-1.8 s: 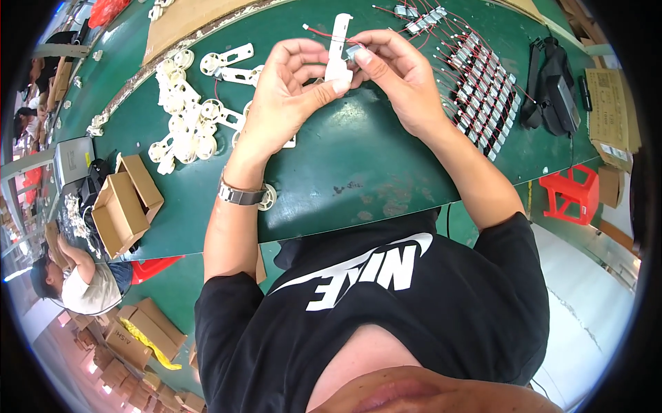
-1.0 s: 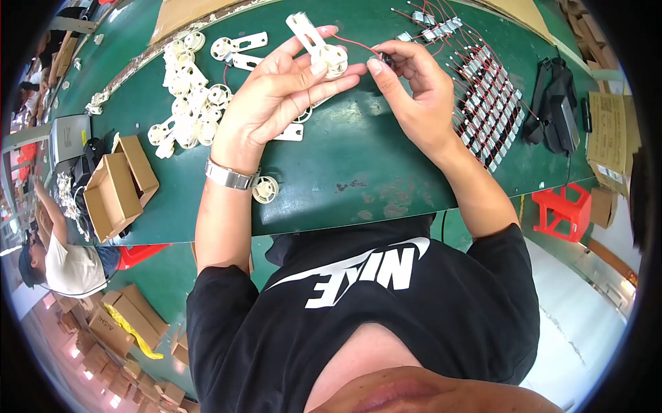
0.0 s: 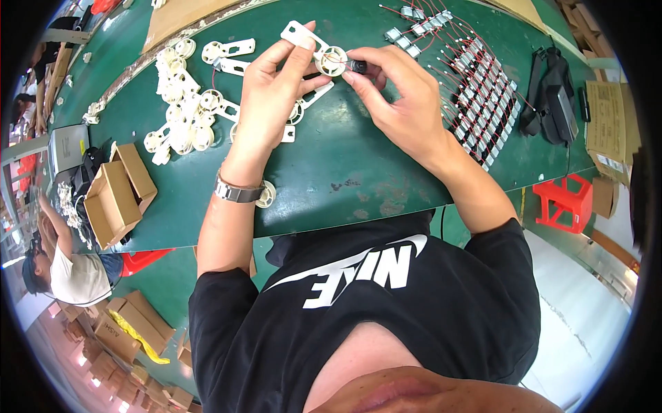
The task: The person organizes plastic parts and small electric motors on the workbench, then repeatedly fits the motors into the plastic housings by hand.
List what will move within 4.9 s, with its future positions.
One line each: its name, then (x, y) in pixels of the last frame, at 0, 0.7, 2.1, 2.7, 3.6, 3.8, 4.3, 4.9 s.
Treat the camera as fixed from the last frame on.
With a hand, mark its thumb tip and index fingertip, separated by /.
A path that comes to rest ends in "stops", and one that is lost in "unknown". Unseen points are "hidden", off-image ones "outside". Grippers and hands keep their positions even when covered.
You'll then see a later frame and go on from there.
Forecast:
white plastic housing: (316, 50) (333, 52) hidden hidden hidden hidden hidden hidden
white plastic housing: (264, 193) (264, 193) (264, 193) (263, 163) (284, 44) (297, 44) (303, 46) (318, 55)
small motor with red wire: hidden hidden hidden hidden (431, 13) (377, 40) (356, 57) (354, 53)
left hand: (308, 42)/(318, 34) (325, 53)/(335, 39) (306, 116)/(275, 77) (267, 176)/(264, 155) (290, 57)/(281, 28) (298, 62)/(285, 35) (303, 64)/(295, 39) (312, 72)/(313, 46)
right hand: (352, 76)/(355, 59) (357, 64)/(350, 43) outside (373, 42)/(395, 25) (415, 13)/outside (366, 49)/(376, 26) (349, 68)/(356, 45) (345, 67)/(345, 46)

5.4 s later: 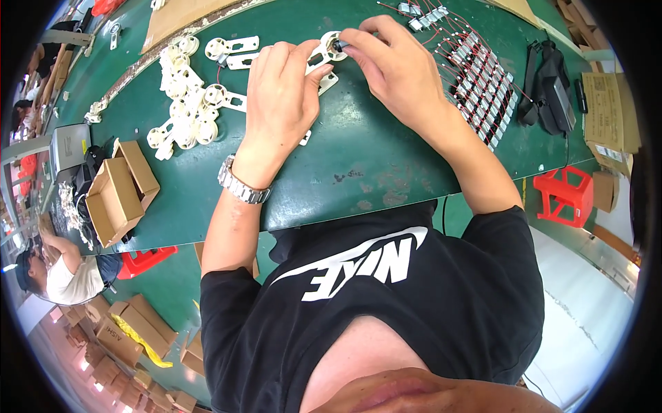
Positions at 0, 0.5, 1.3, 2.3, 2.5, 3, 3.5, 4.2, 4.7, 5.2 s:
white plastic housing: (323, 53) (324, 56) (325, 62) (337, 66) (341, 68) (338, 63) (334, 53) hidden hidden hidden
small motor with red wire: (339, 44) (336, 50) (341, 57) (347, 64) (349, 66) (345, 60) (347, 50) hidden hidden hidden
white plastic housing: (241, 61) (241, 61) (241, 61) (241, 61) (241, 61) hidden hidden (262, 41) (277, 44) (291, 48)
small motor with red wire: (222, 60) (222, 60) (222, 60) (222, 60) (222, 60) (222, 60) (222, 60) (226, 56) (228, 54) (264, 12)
left hand: (323, 70)/(319, 45) (324, 72)/(319, 52) (327, 76)/(322, 55) (336, 83)/(334, 57) (337, 82)/(335, 57) (332, 78)/(332, 53) (331, 73)/(313, 31) (260, 57)/(261, 49) (309, 70)/(303, 56) (294, 64)/(284, 45)
right hand: (355, 54)/(350, 40) (354, 62)/(347, 45) (351, 63)/(345, 49) (345, 61)/(332, 55) (338, 59)/(332, 56) (340, 60)/(327, 53) (342, 48)/(335, 47) (405, 48)/(414, 38) (237, 51)/(219, 54) (262, 23)/(264, 8)

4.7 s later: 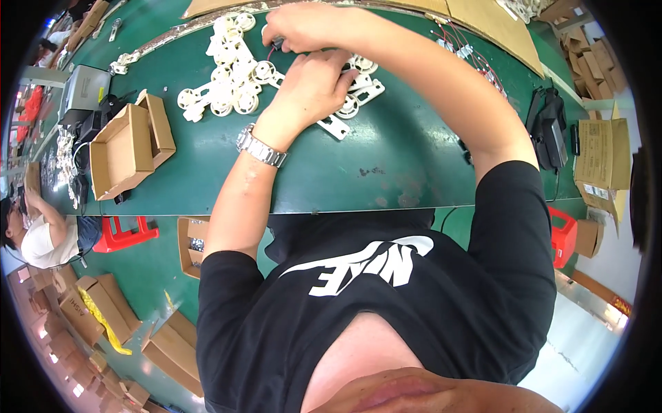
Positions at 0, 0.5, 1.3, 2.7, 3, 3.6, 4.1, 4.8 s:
white plastic housing: (333, 43) (345, 50) (333, 49) (322, 52) stops
small motor with red wire: (278, 42) (331, 12) (398, 31) (371, 69) stops
cardboard sheet piled with white housings: (383, 3) (383, 3) (383, 3) outside outside outside outside outside
left hand: (351, 74)/(347, 61) (340, 65)/(335, 47) (327, 60)/(325, 44) (469, 32)/(463, 15) (479, 3)/outside outside outside outside
right hand: (286, 43)/(268, 41) (324, 22)/(328, 10) (375, 34)/(375, 31) (517, 121)/(517, 104) (540, 96)/(534, 92) (493, 16)/(488, 11) outside outside

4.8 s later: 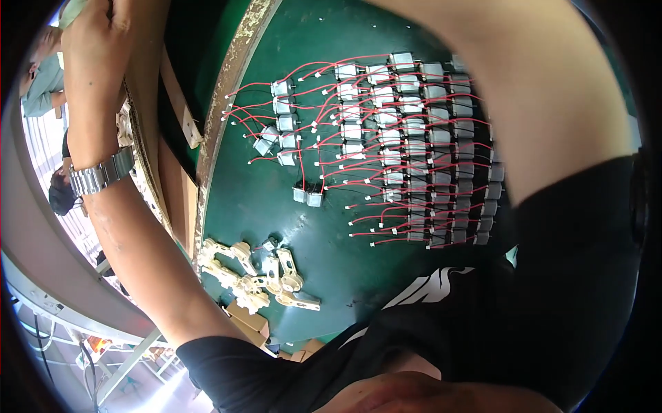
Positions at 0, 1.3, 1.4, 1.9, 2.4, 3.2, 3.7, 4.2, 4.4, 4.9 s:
cardboard sheet piled with white housings: (143, 93) (119, 66) (128, 49) (138, 62) (144, 124) (164, 76) (183, 47) (223, 13) stops
flat wooden strip: (182, 103) (182, 103) (182, 103) (182, 103) (166, 84) (219, 45) (275, 18) stops
left hand: outside (133, 1)/(124, 22) outside outside outside outside (216, 8)/outside (168, 114)/(164, 92) outside unknown
right hand: outside (119, 7)/outside unknown

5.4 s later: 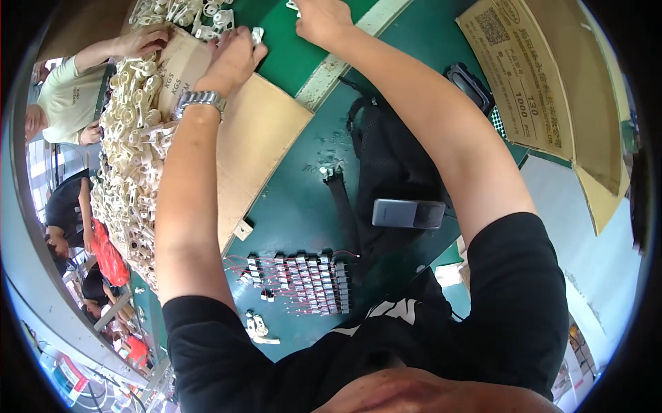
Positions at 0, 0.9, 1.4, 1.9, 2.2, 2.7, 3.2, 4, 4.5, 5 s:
bunch of white plastic housings: (251, 36) (207, 155) stops
handful of white plastic housings: hidden hidden (260, 26) (260, 21) (273, 16) (264, 13) (254, 10) hidden hidden hidden
left hand: (259, 45)/(245, 37) (203, 26)/(188, 30) (180, 19)/(171, 34) (249, 4)/(242, 3) outside outside (189, 19)/(187, 21) (130, 198)/(118, 186) (187, 310)/(180, 307) (288, 329)/(267, 327)
right hand: (304, 20)/outside (215, 52)/(200, 38) (275, 25)/(273, 10) (280, 28)/(283, 10) (285, 21)/outside (282, 14)/outside (256, 16)/outside (269, 225)/(253, 202) (256, 309)/(244, 305) (281, 318)/(265, 306)

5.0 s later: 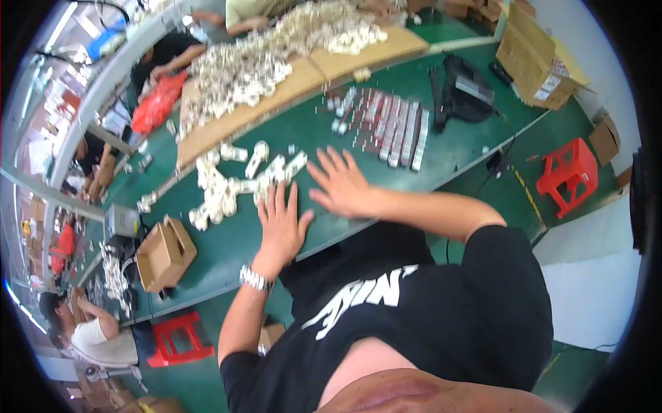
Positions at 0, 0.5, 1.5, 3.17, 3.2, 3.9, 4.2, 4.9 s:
small motor with red wire: (342, 128) (342, 128) (342, 128) (342, 128) (342, 128) (339, 133) (341, 126) (318, 107)
left hand: (310, 213)/(293, 184) (295, 184)/(292, 165) (318, 147)/(317, 135) (319, 146)/(318, 134) (316, 146)/(316, 134) (314, 144)/(314, 132) (317, 144)/(318, 133) (319, 139)/(313, 130)
right hand: (314, 193)/(312, 162) (333, 150)/(330, 136) (370, 87)/(371, 82) (355, 95)/(354, 91) (350, 107)/(349, 102) (340, 144)/(343, 130) (345, 130)/(342, 125) (322, 104)/(321, 107)

